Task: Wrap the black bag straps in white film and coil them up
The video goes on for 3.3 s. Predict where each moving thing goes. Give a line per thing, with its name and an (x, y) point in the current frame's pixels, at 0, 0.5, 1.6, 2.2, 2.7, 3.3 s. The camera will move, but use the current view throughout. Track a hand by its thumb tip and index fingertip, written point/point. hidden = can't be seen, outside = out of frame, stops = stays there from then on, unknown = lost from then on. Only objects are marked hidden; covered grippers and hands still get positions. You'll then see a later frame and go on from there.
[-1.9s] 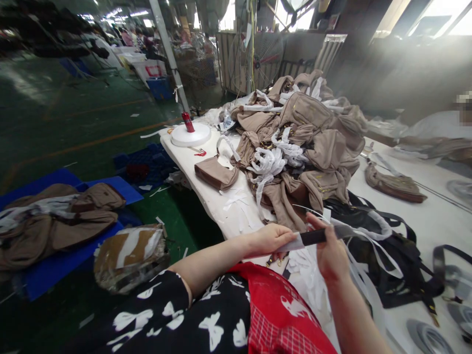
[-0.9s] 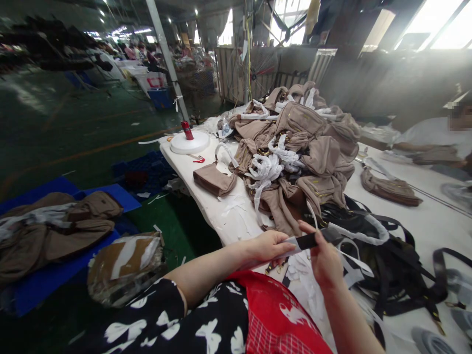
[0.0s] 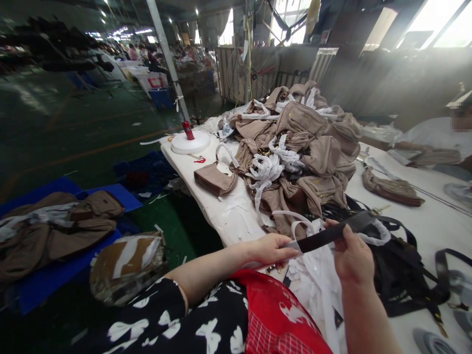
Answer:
black strap in white film sleeve: (317, 240) (317, 241) (283, 241) (284, 238) (289, 239) (293, 208)
left hand: (302, 254)/(290, 258) (304, 257)/(290, 260) (294, 229)/(309, 225) (285, 235)/(283, 261) (278, 219)/(282, 217) (290, 230)/(296, 243)
right hand: (345, 224)/(336, 224) (351, 226)/(354, 218) (271, 254)/(265, 256) (299, 237)/(287, 224) (281, 257)/(278, 253) (319, 224)/(284, 226)

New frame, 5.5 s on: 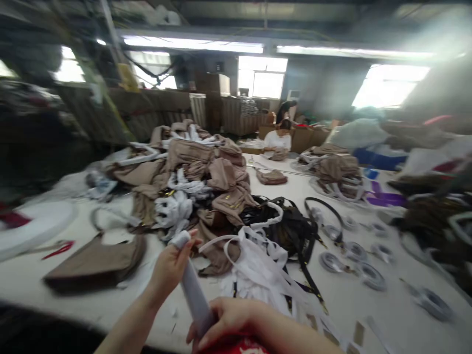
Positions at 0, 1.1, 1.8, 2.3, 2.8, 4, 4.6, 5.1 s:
black strap in white film sleeve: (192, 285) (162, 305) (220, 231) (248, 262) (243, 288) outside outside outside
left hand: (196, 242)/(200, 244) (137, 273)/(151, 253) unknown
right hand: outside/(199, 353) outside (229, 326)/(226, 314) (265, 295)/(270, 286) (251, 277)/(239, 291) (246, 351)/(249, 342) (214, 337)/(215, 350) (224, 291)/(223, 294)

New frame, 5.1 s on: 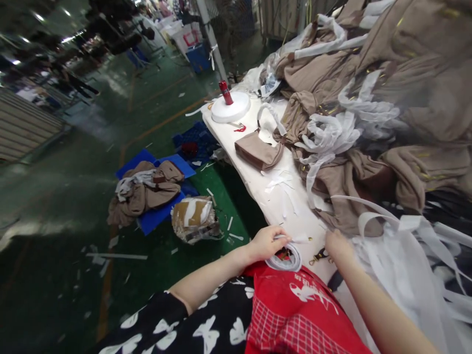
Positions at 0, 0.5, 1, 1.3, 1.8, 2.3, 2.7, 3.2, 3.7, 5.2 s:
black strap in white film sleeve: (285, 258) (299, 261) (320, 286) (327, 294) (312, 288) (308, 285) (330, 292) (364, 316) (382, 320) (382, 330)
short white film strip: hidden hidden hidden hidden hidden (346, 259) (462, 332) (395, 319) hidden hidden
white film tie strip: hidden hidden hidden hidden hidden hidden hidden hidden outside (406, 316)
left hand: (290, 240)/(288, 241) (308, 241)/(298, 240) (337, 275)/(317, 231) (343, 285)/(333, 244) (320, 256)/(313, 266) (315, 257)/(310, 257) (335, 261)/(337, 269) (377, 288)/(371, 292) (390, 293)/(381, 298) (405, 327)/(393, 324)
right hand: (331, 240)/(326, 239) (332, 235)/(329, 233) (323, 247)/(330, 255) (319, 262)/(322, 259) unknown

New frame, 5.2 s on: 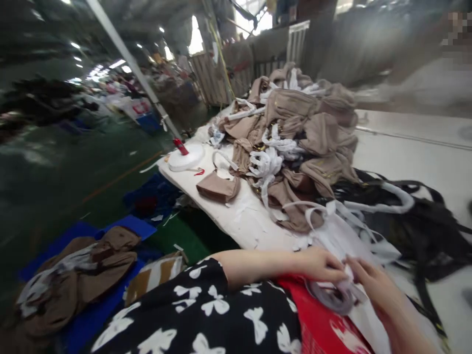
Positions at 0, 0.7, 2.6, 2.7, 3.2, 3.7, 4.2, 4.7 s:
black strap in white film sleeve: (331, 290) (327, 294) outside outside outside outside stops
white film tie strip: (348, 275) (350, 281) outside outside hidden hidden hidden hidden
long white film sleeve: hidden hidden hidden hidden (365, 266) (360, 267) (352, 268) (343, 259)
left hand: (349, 284)/(345, 288) (354, 274)/(344, 284) (368, 276)/(366, 279) (364, 274)/(361, 278) (311, 266)/(308, 270) (303, 265)/(301, 267) (356, 248)/(354, 259) (281, 271)/(280, 261)
right hand: (350, 261)/(344, 274) (360, 271)/(349, 274) outside outside (378, 268)/(390, 273) unknown

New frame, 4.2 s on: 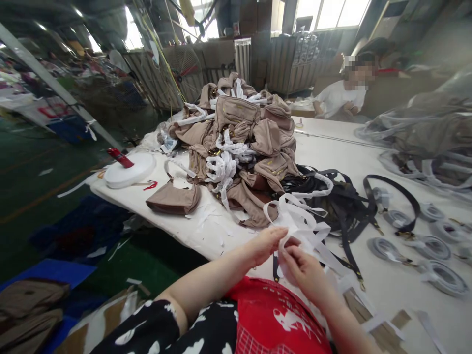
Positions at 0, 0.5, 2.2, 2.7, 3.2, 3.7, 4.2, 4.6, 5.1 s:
long white film sleeve: (289, 248) (281, 242) (254, 242) (260, 236) (266, 231) (258, 237) (256, 238) (267, 235) (270, 241)
black strap with gold clasps: (348, 251) (348, 251) (348, 251) (355, 242) (363, 232) (427, 278) (371, 247) (335, 226) (309, 226)
left hand: (289, 230)/(291, 239) (230, 270)/(232, 261) (268, 238)/(261, 241) unknown
right hand: (285, 252)/(283, 258) (311, 218)/(304, 217) (263, 243)/(260, 246) unknown

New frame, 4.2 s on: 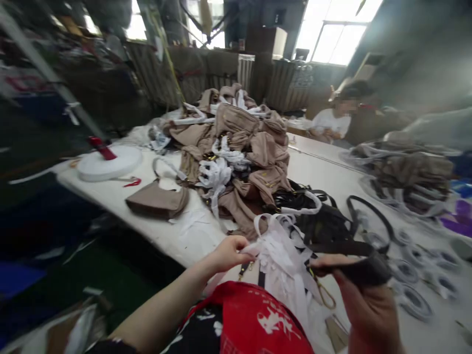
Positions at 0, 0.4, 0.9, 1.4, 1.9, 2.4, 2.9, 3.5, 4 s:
long white film sleeve: (248, 252) (259, 249) (262, 256) (262, 256) (252, 270) (236, 247) (233, 260) (244, 266) (253, 264)
black strap with gold clasps: (361, 270) (322, 247) (296, 245) (282, 246) (275, 250) (265, 231) (273, 233) (287, 235) (296, 239)
left hand: (257, 259)/(249, 257) (263, 265)/(257, 260) (267, 271)/(262, 265) (272, 265)/(265, 270) (272, 255)/(273, 271) (260, 235)/(252, 245) (259, 247)/(252, 258) (266, 252)/(257, 265) (272, 254)/(260, 265)
right hand: (334, 276)/(326, 270) (305, 247)/(303, 243) (284, 249)/(283, 245) (295, 237)/(286, 234) (283, 240)/(276, 238) (273, 219)/(267, 216) (291, 217)/(283, 215) (275, 233)/(260, 235) (269, 239)/(255, 238)

